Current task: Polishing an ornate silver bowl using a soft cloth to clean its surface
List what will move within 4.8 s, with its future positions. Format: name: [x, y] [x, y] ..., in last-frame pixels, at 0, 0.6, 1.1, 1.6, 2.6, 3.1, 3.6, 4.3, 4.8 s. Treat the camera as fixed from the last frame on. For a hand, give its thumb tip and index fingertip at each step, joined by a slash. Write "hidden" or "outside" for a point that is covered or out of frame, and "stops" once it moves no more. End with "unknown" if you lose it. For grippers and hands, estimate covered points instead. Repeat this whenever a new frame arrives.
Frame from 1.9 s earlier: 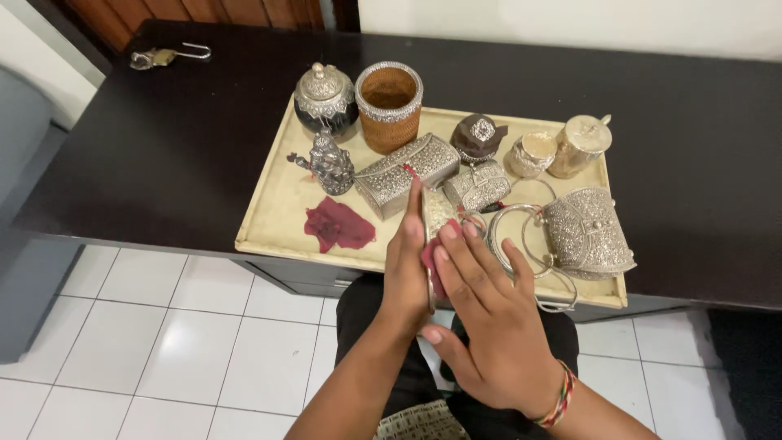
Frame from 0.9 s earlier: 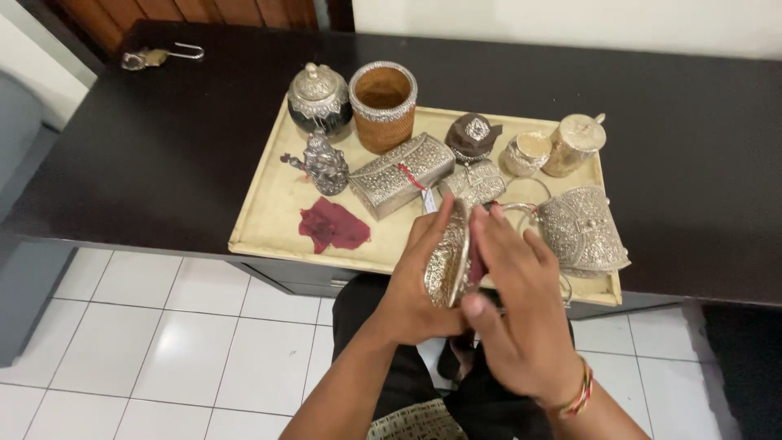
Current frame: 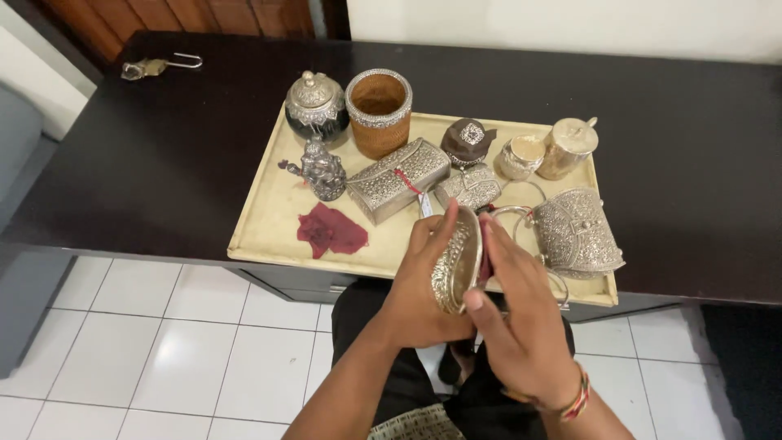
ornate oval silver bowl: [457, 259] [466, 266] [462, 263] [463, 252] [436, 257] [434, 251] [432, 243] [416, 223] [412, 221]
dark red polishing cloth: [485, 253] [485, 221] [482, 222] [489, 241] [476, 251] [479, 259] [479, 252] [456, 263] [449, 264]
left hand: [482, 319]/[453, 199] [481, 325]/[463, 204] [485, 328]/[464, 203] [467, 285]/[466, 211] [409, 247]/[430, 204] [404, 242]/[426, 212] [401, 233]/[422, 205] [384, 214]/[407, 189] [378, 216]/[400, 189]
right hand: [470, 289]/[474, 221] [472, 267]/[475, 205] [483, 256]/[474, 204] [460, 266]/[487, 204] [473, 290]/[479, 231] [465, 308]/[485, 240] [467, 300]/[487, 234] [434, 313]/[479, 240] [424, 318]/[472, 244]

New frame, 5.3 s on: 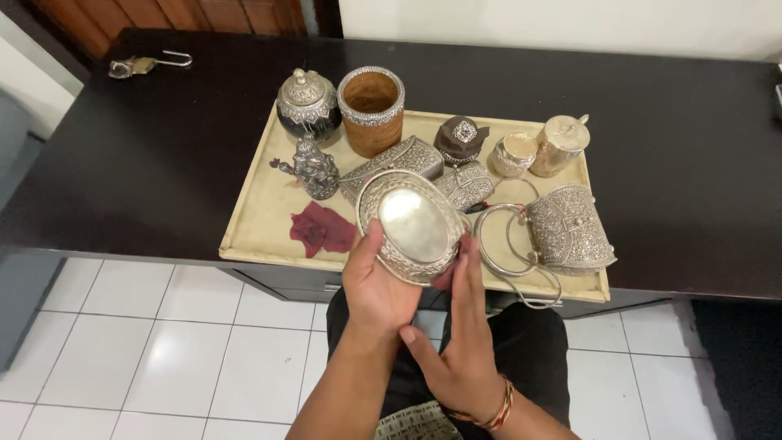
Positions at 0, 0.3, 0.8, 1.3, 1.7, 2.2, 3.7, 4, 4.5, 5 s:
ornate oval silver bowl: [412, 227] [435, 243] [437, 244] [437, 243] [440, 250] [439, 251] [447, 260] [439, 247] [431, 238] [429, 234]
dark red polishing cloth: [447, 274] [479, 237] [466, 216] [450, 227] [456, 228] [450, 236] [470, 237] [441, 252] [426, 263] [424, 255]
left hand: [376, 222]/[392, 189] [408, 241]/[415, 205] [422, 238]/[422, 201] [400, 222]/[430, 210] [411, 232]/[436, 220] [411, 232]/[437, 218] [411, 251]/[439, 196] [407, 239]/[434, 191] [398, 228]/[420, 183] [391, 216]/[417, 180]
right hand: [414, 326]/[468, 253] [455, 275]/[480, 206] [449, 263]/[471, 197] [434, 288]/[449, 220] [441, 289]/[463, 218] [435, 302]/[451, 233] [441, 294]/[472, 216] [442, 301]/[445, 256] [433, 311]/[421, 273] [432, 321]/[422, 267]

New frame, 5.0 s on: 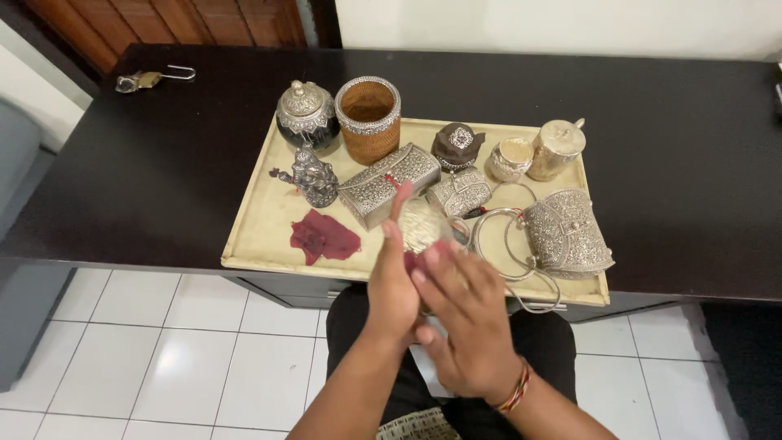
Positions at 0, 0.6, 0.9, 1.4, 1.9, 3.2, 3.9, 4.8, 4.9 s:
ornate oval silver bowl: [423, 241] [418, 239] [421, 248] [419, 261] [423, 253] [459, 303] [462, 302] [439, 288] [441, 288]
dark red polishing cloth: [417, 262] [415, 262] [425, 294] [458, 287] [472, 263] [477, 267] [478, 281] [492, 284] [497, 282]
left hand: [384, 223]/[411, 188] [383, 212]/[406, 184] [375, 215]/[401, 193] [365, 215]/[402, 192] [366, 226]/[391, 188] [446, 256]/[427, 295] [460, 265]/[439, 298] [394, 242]/[378, 277] [395, 241]/[379, 277]
right hand: [425, 327]/[416, 273] [422, 326]/[411, 271] [428, 351]/[419, 304] [448, 346]/[460, 292] [450, 322]/[479, 256] [503, 306]/[473, 265] [487, 279]/[483, 274] [494, 292]/[491, 274] [501, 289]/[500, 275]

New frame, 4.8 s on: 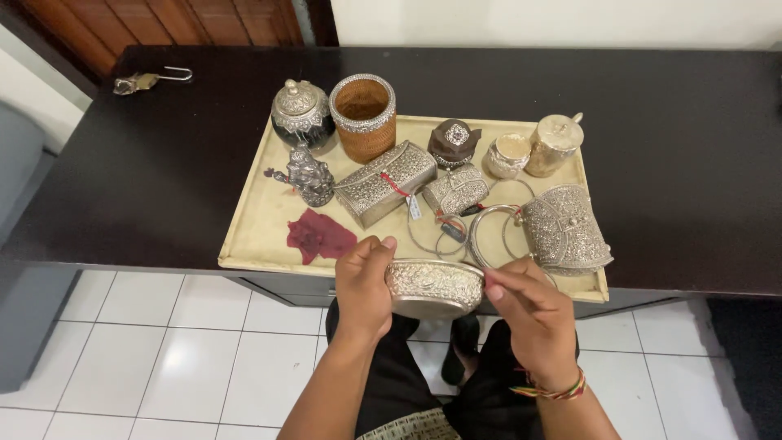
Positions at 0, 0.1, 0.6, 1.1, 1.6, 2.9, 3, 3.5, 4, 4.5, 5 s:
ornate oval silver bowl: [435, 287] [437, 288] [433, 286] [453, 308] [441, 301] [431, 296] [424, 293] [433, 294] stops
dark red polishing cloth: [489, 284] [493, 281] [485, 288] [455, 292] [457, 291] [447, 287] [451, 287] [461, 291] [454, 290] [457, 288] [452, 282]
left hand: [390, 241]/[374, 276] [391, 240]/[375, 276] [395, 238]/[378, 274] [438, 254]/[411, 290] [420, 246]/[395, 285] [393, 244]/[388, 287] [381, 237]/[373, 284] [416, 242]/[390, 288] [409, 242]/[386, 287] [388, 234]/[382, 281] [394, 236]/[384, 282]
right hand: [491, 291]/[487, 273] [497, 288]/[497, 274] [502, 297]/[491, 269] [462, 288]/[457, 282] [464, 288]/[458, 281] [458, 281]/[450, 277] [459, 287]/[450, 281] [466, 288]/[455, 292] [459, 289]/[450, 292] [465, 288]/[453, 290] [461, 282]/[453, 289]

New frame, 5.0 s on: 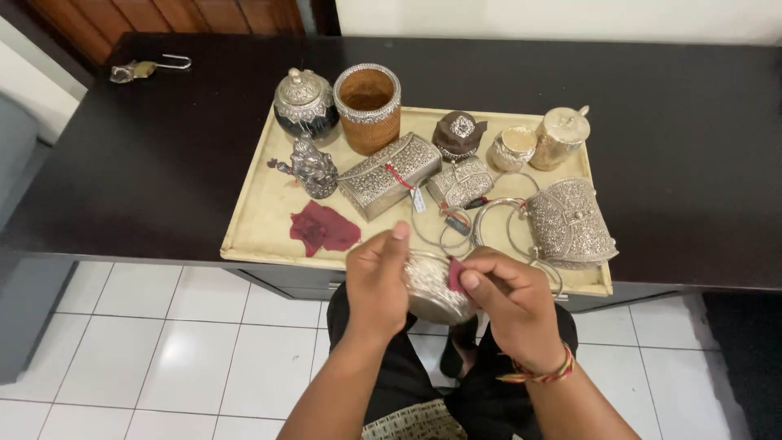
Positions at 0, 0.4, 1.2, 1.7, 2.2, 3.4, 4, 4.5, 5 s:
ornate oval silver bowl: [436, 287] [432, 284] [428, 283] [438, 294] [433, 274] [447, 283] [444, 299] [445, 293] [459, 310]
dark red polishing cloth: [456, 275] [466, 281] [459, 274] [459, 280] [470, 271] [495, 258] [476, 294] [478, 282] [462, 291]
left hand: [398, 229]/[387, 275] [390, 231]/[383, 275] [379, 225]/[382, 264] [416, 236]/[397, 282] [396, 236]/[386, 274] [380, 239]/[402, 258] [412, 235]/[387, 278] [404, 250]/[401, 286] [449, 269]/[433, 304]
right hand: [465, 275]/[457, 283] [471, 278]/[461, 288] [467, 274]/[458, 284] [467, 274]/[459, 292] [480, 269]/[466, 279] [509, 271]/[500, 271] [480, 289]/[473, 299] [486, 282]/[476, 288] [474, 287]/[462, 299]

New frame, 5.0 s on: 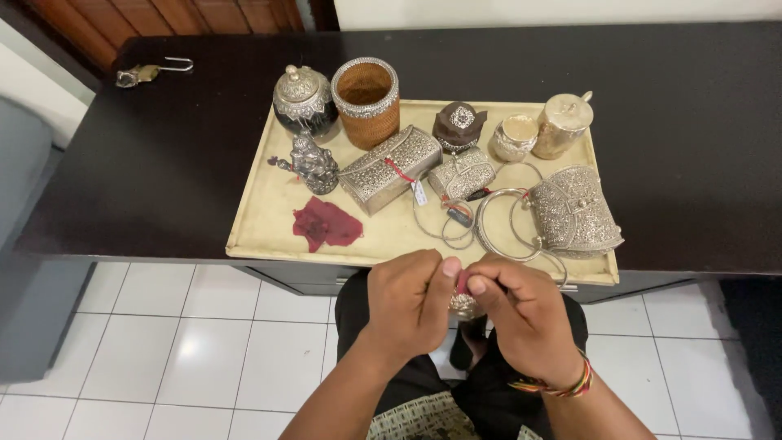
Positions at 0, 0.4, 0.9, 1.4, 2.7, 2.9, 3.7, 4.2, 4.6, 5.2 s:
ornate oval silver bowl: [459, 301] [430, 277] [431, 289] [432, 281] [451, 297] [445, 277] [434, 282] [457, 291] [449, 288] [466, 286]
dark red polishing cloth: [463, 281] [481, 275] [459, 284] [465, 277] [458, 275] [473, 260] [485, 278] [478, 275] [486, 278] [484, 257]
left hand: [448, 260]/[434, 294] [380, 234]/[378, 261] [414, 243]/[375, 282] [386, 248]/[405, 250] [447, 263]/[423, 280] [433, 260]/[422, 251] [387, 242]/[365, 280] [456, 255]/[413, 274] [411, 250]/[405, 284] [475, 263]/[436, 281]
right hand: [475, 277]/[464, 289] [494, 274]/[481, 275] [468, 279]/[455, 292] [475, 273]/[464, 291] [465, 266]/[456, 278] [486, 258]/[477, 268] [494, 273]/[486, 291] [485, 271]/[482, 294] [495, 274]/[483, 284] [495, 257]/[485, 270]

